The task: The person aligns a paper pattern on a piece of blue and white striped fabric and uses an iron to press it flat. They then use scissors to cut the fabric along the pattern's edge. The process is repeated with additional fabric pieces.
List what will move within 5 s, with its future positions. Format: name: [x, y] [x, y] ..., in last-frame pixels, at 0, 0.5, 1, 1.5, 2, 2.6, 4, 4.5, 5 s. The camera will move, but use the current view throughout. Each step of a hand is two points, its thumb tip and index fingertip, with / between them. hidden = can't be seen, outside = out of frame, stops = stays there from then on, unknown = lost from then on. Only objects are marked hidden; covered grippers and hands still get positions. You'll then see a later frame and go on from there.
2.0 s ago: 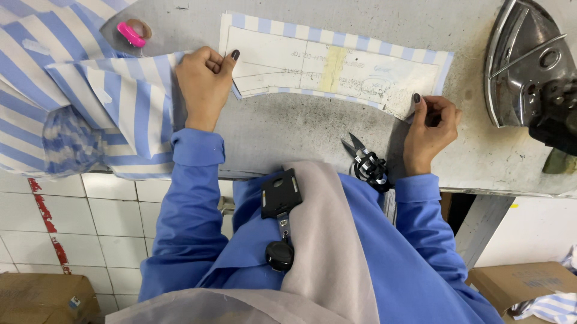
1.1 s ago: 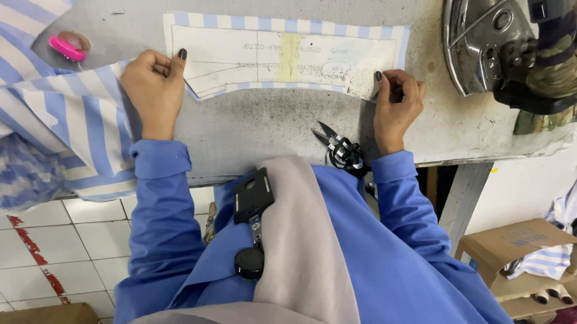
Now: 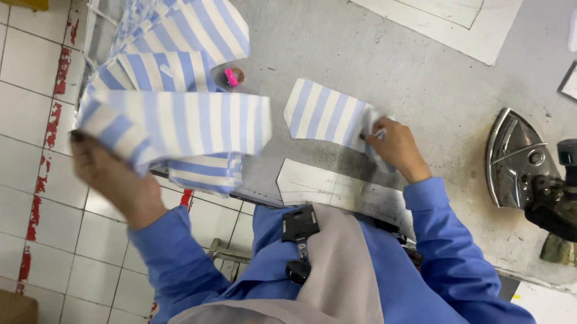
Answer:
blue and white striped fabric piece: [338, 117] [270, 177] [333, 188] stops
blue and white striped fabric piece: [176, 124] [138, 89] [146, 85] stops
blue and white striped fabric piece: hidden hidden [340, 168] [378, 194] [375, 143] [395, 138] [390, 129] [374, 125] [338, 120]
metal steam iron: [532, 171] [532, 171] [532, 171] [532, 171] [532, 171] [532, 171] [539, 171] [458, 167] [403, 113]
left hand: [84, 136]/[91, 120] [118, 141]/[100, 122] [363, 213]/[367, 201] [310, 152]/[285, 175] [306, 131]/[302, 112] [344, 125]/[324, 105] [325, 99]/[311, 82] [321, 92]/[314, 86] [320, 84]/[314, 87]
right hand: [369, 143]/[374, 139] [314, 194]/[291, 191] [351, 215]/[377, 138] [445, 225]/[443, 221] [438, 177]/[437, 183] [467, 166]/[470, 165] [571, 161]/[576, 164] [453, 178]/[469, 161] [383, 118]/[406, 112]

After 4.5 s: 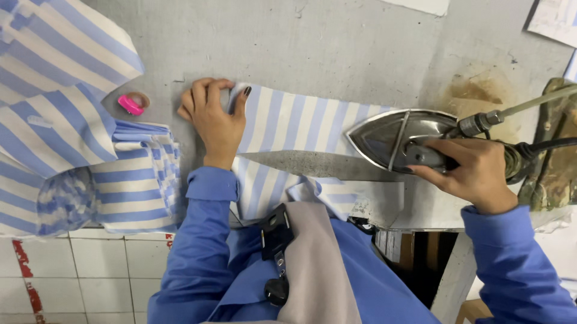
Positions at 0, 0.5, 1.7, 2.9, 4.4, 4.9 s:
blue and white striped fabric piece: [316, 124] [272, 129] [338, 127] [339, 127] [334, 129] [332, 128]
metal steam iron: [419, 146] [344, 106] [510, 121] [497, 119] stops
left hand: [244, 99]/[233, 95] [238, 92]/[233, 96] [237, 93]/[239, 91] [253, 106]/[244, 106] [241, 108]/[233, 97] [238, 115]/[228, 103]
right hand: [412, 171]/[427, 146] [315, 129]/[342, 114] [532, 95]/[550, 111] [408, 147]/[420, 150] [434, 156]/[444, 149] [415, 155]/[432, 135]

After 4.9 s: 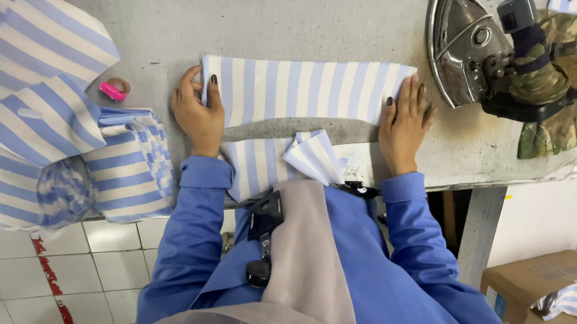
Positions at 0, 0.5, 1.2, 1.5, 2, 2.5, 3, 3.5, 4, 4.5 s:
white paper pattern: [359, 162] [359, 162] [359, 162] [307, 164] [310, 164] [323, 126] [309, 91] stops
blue and white striped fabric piece: [284, 162] [284, 162] [277, 163] [119, 185] [107, 170] stops
blue and white striped fabric piece: [307, 90] [309, 87] [312, 74] stops
left hand: [211, 86]/[198, 74] [259, 116]/[261, 99] [274, 177]/[282, 152] [57, 180]/[69, 182] [218, 169]/[196, 139] [221, 137]/[225, 147] [210, 102]/[209, 108] [212, 103]/[210, 109] [213, 99]/[211, 108] [218, 101]/[215, 107]
right hand: [395, 106]/[410, 84] [367, 118]/[383, 93] [299, 172]/[286, 142] [356, 151]/[364, 140] [374, 165]/[390, 158] [401, 132]/[409, 131] [383, 93]/[396, 101] [382, 91]/[394, 92] [385, 93]/[395, 95] [387, 92]/[398, 94]

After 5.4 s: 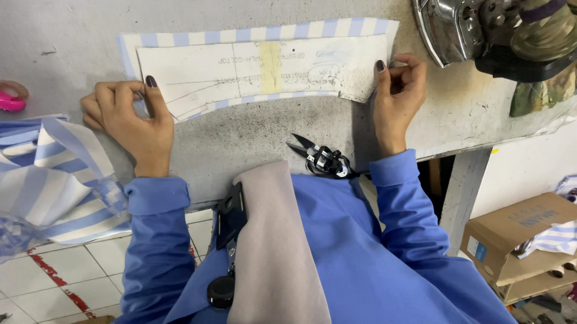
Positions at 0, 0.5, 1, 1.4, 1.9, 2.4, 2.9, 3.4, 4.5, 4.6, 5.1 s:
left hand: [150, 86]/[149, 101] [150, 92]/[149, 99] [151, 89]/[151, 99] [148, 87]/[145, 106] [147, 85]/[145, 104] [146, 84]/[147, 102] [146, 92]/[142, 104] [146, 92]/[143, 105] [136, 62]/[125, 59] [133, 66]/[128, 62] [109, 73]/[109, 59]
right hand: [385, 71]/[397, 64] [402, 79]/[400, 71] [364, 96]/[373, 71] [356, 93]/[370, 70] [394, 95]/[400, 68] [366, 87]/[378, 67] [358, 89]/[372, 70] [359, 89]/[373, 70] [360, 91]/[382, 62] [362, 91]/[382, 62] [366, 92]/[382, 64]

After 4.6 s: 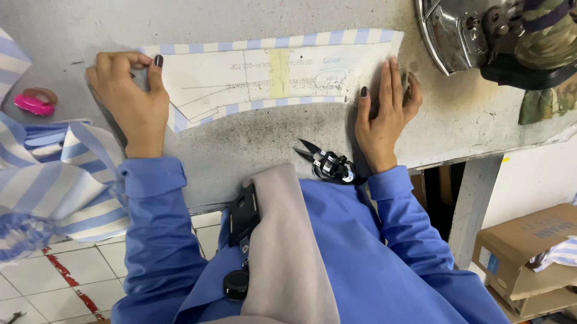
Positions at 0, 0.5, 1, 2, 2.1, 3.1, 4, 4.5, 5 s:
white paper pattern: [279, 73] [284, 72] [283, 73] [290, 76] [290, 76] [290, 76] [269, 73] [300, 80] [282, 77]
blue and white striped fabric piece: [277, 42] [276, 42] [276, 43] [277, 42] [277, 42] [277, 42] [281, 43] [341, 40] [304, 46]
left hand: [152, 73]/[147, 70] [130, 79]/[131, 67] [140, 71]/[137, 67] [202, 243]/[200, 259] [229, 258]/[192, 276] [331, 55]/[340, 41] [387, 29]/[373, 29] [347, 41]/[340, 20] [300, 42]/[294, 43]
right hand: [367, 97]/[387, 70] [370, 98]/[386, 71] [367, 99]/[385, 72] [376, 97]/[397, 72] [379, 96]/[398, 73] [410, 101]/[422, 76] [374, 84]/[390, 58] [371, 86]/[388, 57] outside/[525, 13]

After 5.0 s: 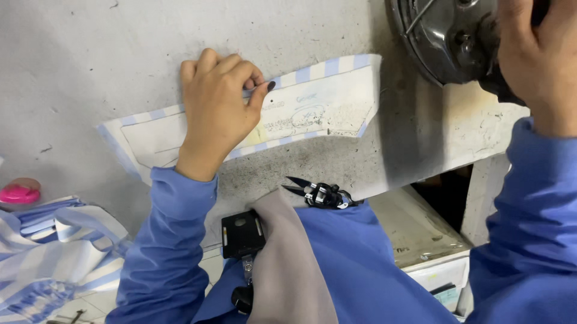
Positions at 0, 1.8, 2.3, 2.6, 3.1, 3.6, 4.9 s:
white paper pattern: [259, 115] [250, 123] stops
blue and white striped fabric piece: [275, 83] [244, 89] stops
metal steam iron: [469, 38] [446, 36] stops
black scissors: [320, 193] [320, 193] [320, 193] [320, 193] [320, 193] [320, 193] [327, 174]
left hand: [266, 89]/[259, 93] [171, 191]/[149, 168] [184, 185]/[159, 164] [186, 182]/[160, 164] [189, 185]/[162, 168] [190, 194]/[164, 177] [317, 169]/[315, 139]

